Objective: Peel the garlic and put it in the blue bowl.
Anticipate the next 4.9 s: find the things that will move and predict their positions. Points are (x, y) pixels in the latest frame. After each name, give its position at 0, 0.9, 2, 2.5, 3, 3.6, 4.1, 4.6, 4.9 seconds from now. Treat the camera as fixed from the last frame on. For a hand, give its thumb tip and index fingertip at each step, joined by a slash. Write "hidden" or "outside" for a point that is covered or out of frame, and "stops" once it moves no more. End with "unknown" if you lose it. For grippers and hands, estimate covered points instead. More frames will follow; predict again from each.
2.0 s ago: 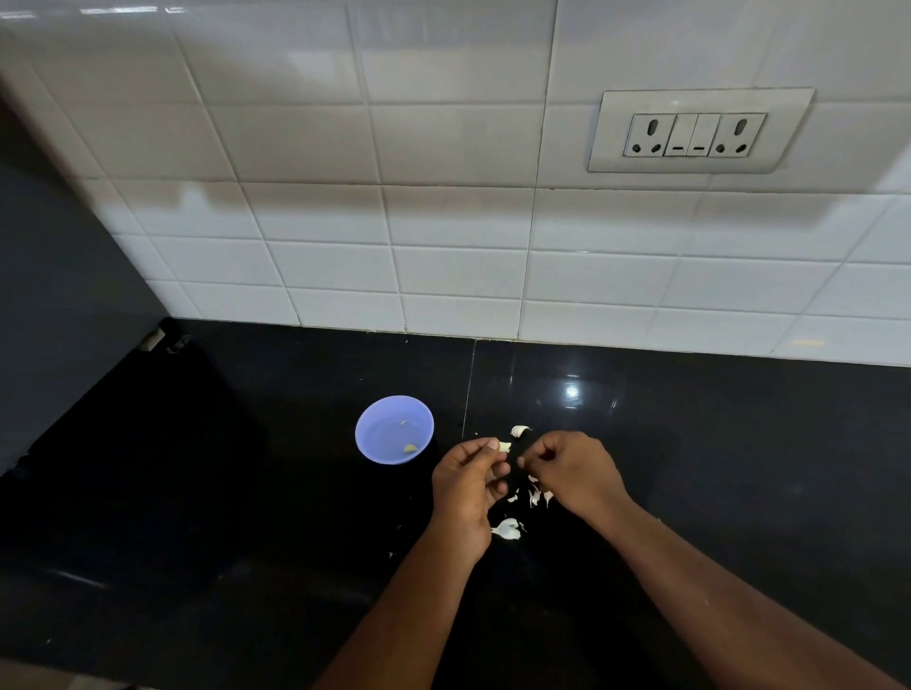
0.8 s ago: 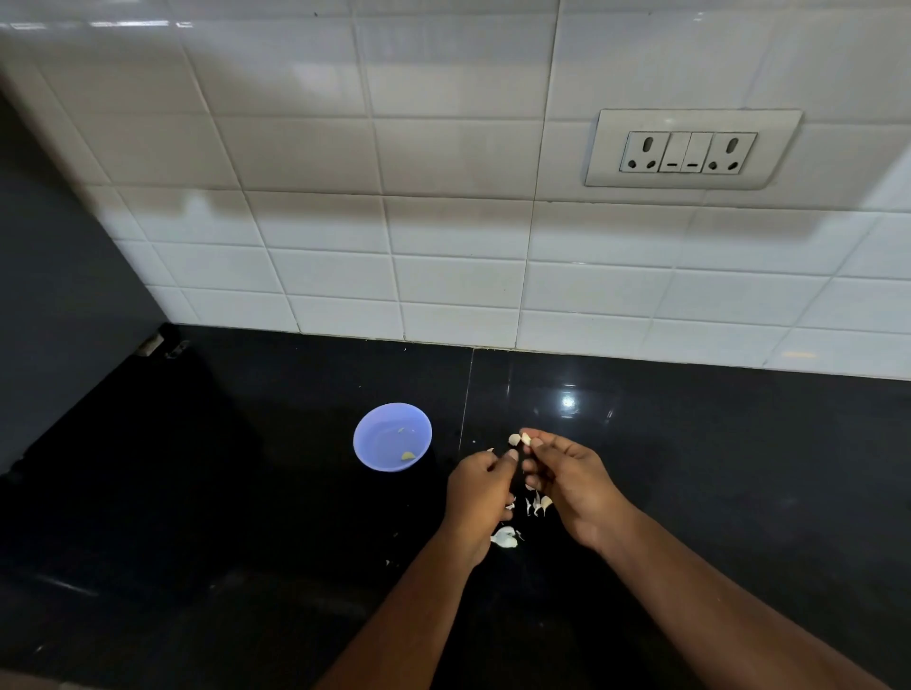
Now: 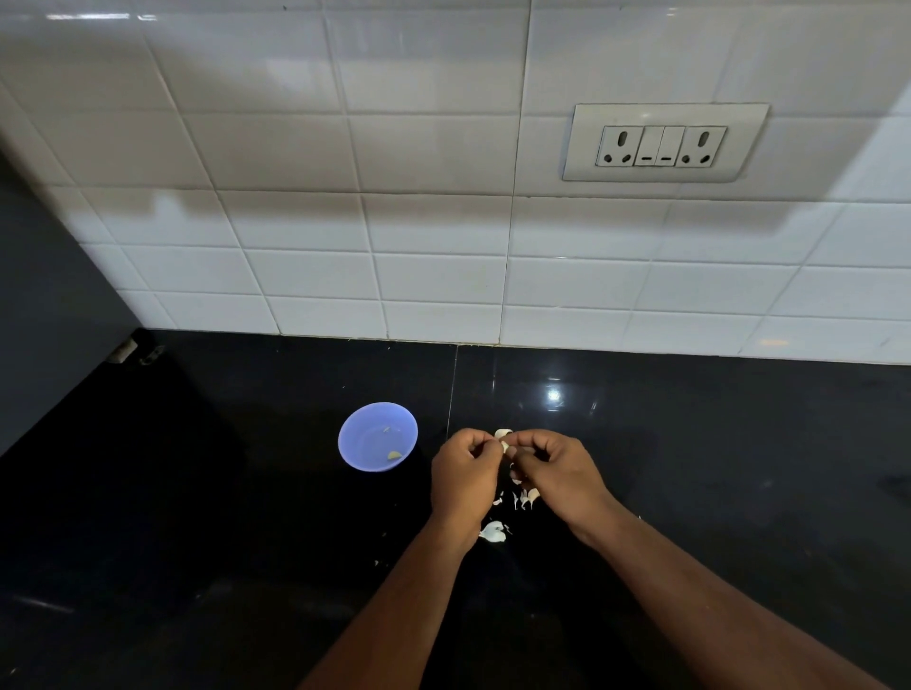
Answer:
garlic clove: (505, 447) (510, 444) (526, 439) (523, 437) (504, 425) (382, 436) stops
left hand: (493, 446)/(501, 451) (503, 444)/(502, 448) (519, 437)/(530, 444) (518, 444)/(520, 448) (477, 463)/(490, 458) (476, 462)/(462, 487) (488, 459)/(489, 462) (508, 460)/(517, 464) (516, 466)/(523, 469)
right hand: (513, 451)/(499, 444) (522, 443)/(509, 440) (533, 437)/(520, 430) (529, 439)/(522, 430) (503, 428)/(499, 416) (458, 418)/(446, 419) (539, 453)/(528, 457) (531, 461)/(533, 458) (524, 461)/(521, 460)

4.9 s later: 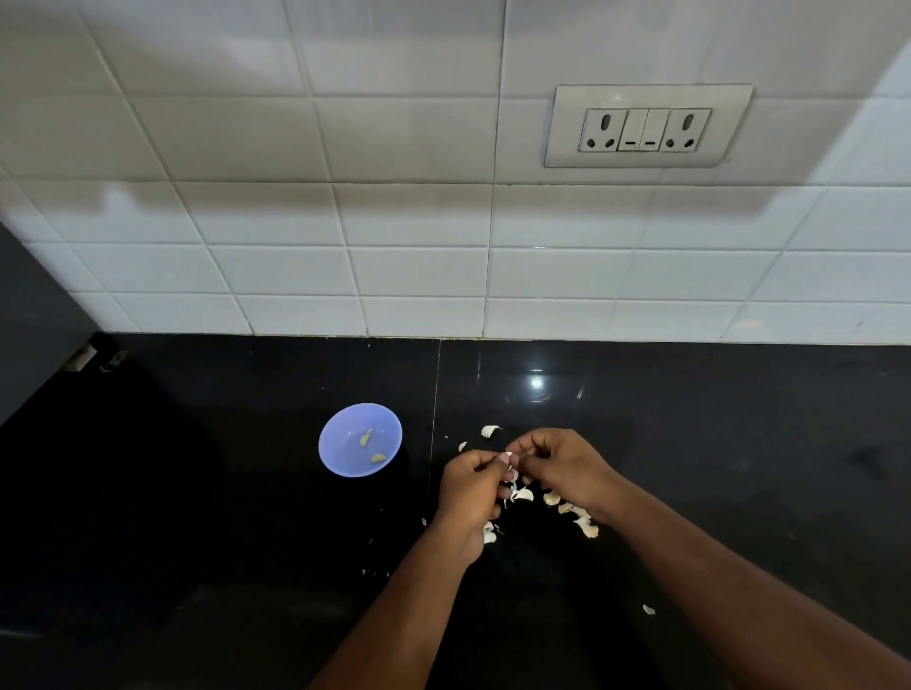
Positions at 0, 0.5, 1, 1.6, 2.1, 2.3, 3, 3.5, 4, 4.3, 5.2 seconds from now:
garlic clove: (510, 457) (511, 454) (511, 446) (504, 446) (503, 418) (503, 420) (500, 426) stops
left hand: (505, 464)/(512, 467) (511, 454)/(514, 459) (510, 456)/(517, 456) (503, 452)/(510, 455) (478, 448)/(484, 453) (474, 448)/(481, 453) (480, 446)/(489, 450) (497, 435)/(499, 438) (499, 432)/(507, 434) (496, 436)/(505, 441) (495, 423)/(511, 443)
right hand: (513, 459)/(510, 457) (514, 447)/(506, 453) (515, 445)/(513, 448) (509, 444)/(504, 443) (512, 423)/(507, 424) (517, 414)/(511, 415) (530, 435)/(526, 438) (506, 434)/(497, 428) (510, 437)/(500, 433) (507, 438)/(501, 429) (513, 429)/(502, 431)

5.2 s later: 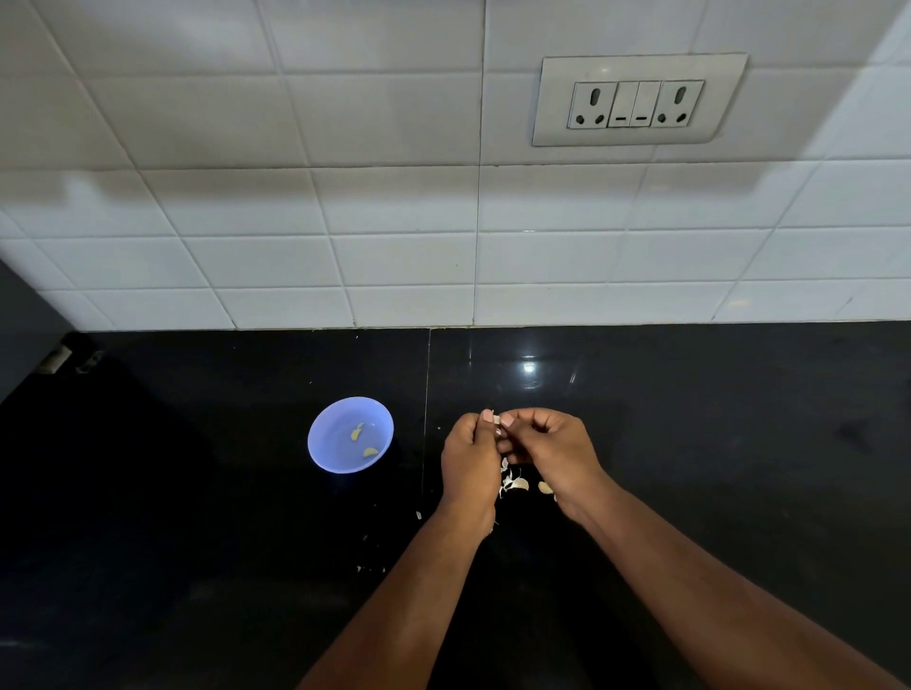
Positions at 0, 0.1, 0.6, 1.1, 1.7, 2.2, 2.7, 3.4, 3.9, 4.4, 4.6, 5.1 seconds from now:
garlic clove: (497, 420) (497, 419) (499, 418) (500, 412) (518, 405) (514, 406) (494, 407) (508, 404) hidden hidden hidden hidden
left hand: (488, 414)/(505, 434) (487, 414)/(504, 435) (489, 415)/(512, 429) (490, 409)/(505, 430) (495, 422)/(507, 416) (509, 405)/(518, 402) (493, 409)/(496, 404) (500, 413)/(502, 413) (463, 402)/(484, 422) (424, 386)/(425, 425) (359, 395)/(356, 422) (404, 390)/(399, 434)
right hand: (507, 419)/(496, 422) (507, 417)/(493, 422) (506, 419)/(493, 430) (506, 404)/(497, 422) (522, 406)/(514, 410) (517, 410)/(513, 409) (513, 418)/(507, 418) (514, 404)/(509, 403) (500, 403)/(494, 407) (511, 412)/(499, 414) (529, 413)/(516, 415) (512, 434)/(509, 434)

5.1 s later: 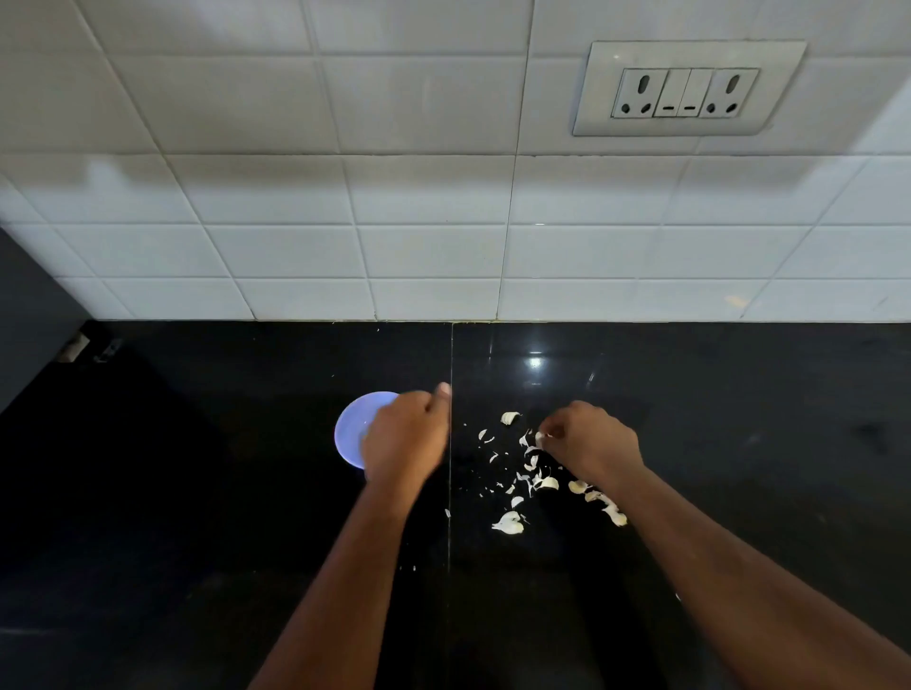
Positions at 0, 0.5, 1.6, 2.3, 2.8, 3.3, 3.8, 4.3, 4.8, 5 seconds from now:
garlic clove: hidden hidden (513, 442) (524, 430) (496, 422) (498, 414) (511, 414) (520, 414) (530, 402) (527, 403)
left hand: (437, 386)/(431, 431) (488, 471)/(499, 431) (516, 435)/(519, 449) (520, 427)/(530, 439) (497, 410)/(513, 422) (497, 408)/(517, 422) (507, 414)/(527, 418) (509, 434)/(525, 437) (491, 455)/(514, 452) (493, 445)/(511, 440)
right hand: (542, 432)/(538, 432) (544, 439)/(537, 431) (514, 457)/(518, 459) (521, 433)/(526, 434) (499, 420)/(498, 425) (501, 418)/(492, 418) (511, 414)/(501, 418) (530, 411)/(521, 418) (534, 402)/(527, 407) (530, 406)/(525, 403)

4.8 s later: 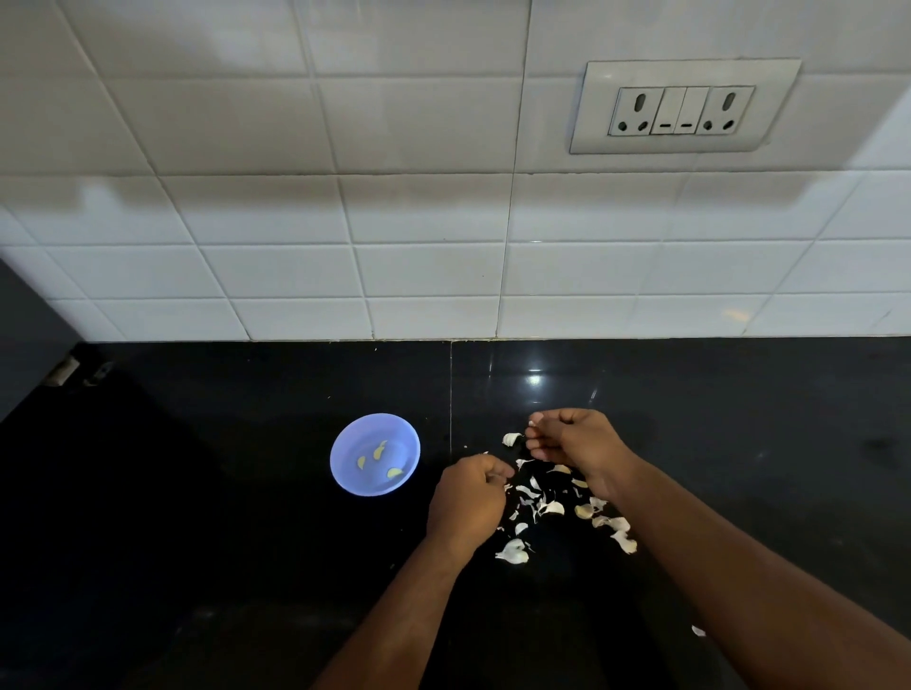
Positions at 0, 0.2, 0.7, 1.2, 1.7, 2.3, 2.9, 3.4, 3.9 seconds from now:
garlic clove: (511, 438) (511, 438) (511, 438) (503, 426) (496, 413) (501, 411) (504, 419) (515, 418) (520, 426)
left hand: (493, 479)/(516, 475) (495, 468)/(514, 463) (497, 457)/(496, 425) (500, 445)/(493, 411) (500, 415)/(502, 423) (497, 416)/(504, 417) (499, 420)/(495, 426) (507, 429)/(497, 439) (496, 445)/(506, 435)
right hand: (536, 422)/(530, 427) (532, 426)/(528, 423) (536, 435)/(533, 439) (529, 415)/(525, 417) (507, 413)/(495, 413) (510, 418)/(495, 414) (508, 435)/(493, 426) (516, 428)/(506, 422) (529, 430)/(522, 424)

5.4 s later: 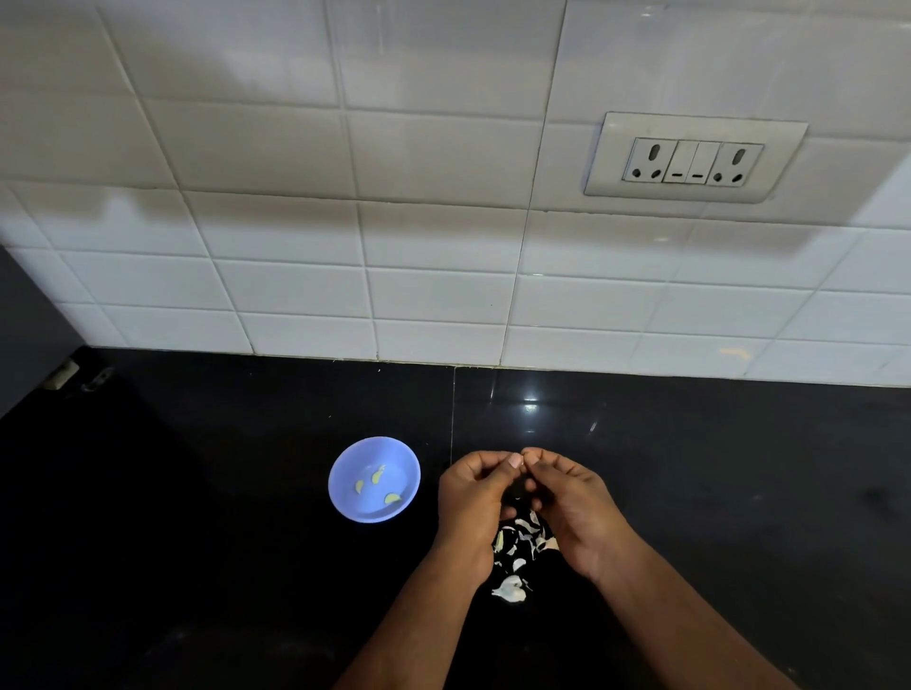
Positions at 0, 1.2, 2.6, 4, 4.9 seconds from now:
left hand: (516, 462)/(518, 461) (521, 476)/(522, 474) (521, 479)/(525, 479) (509, 469)/(526, 475) (524, 467)/(532, 460)

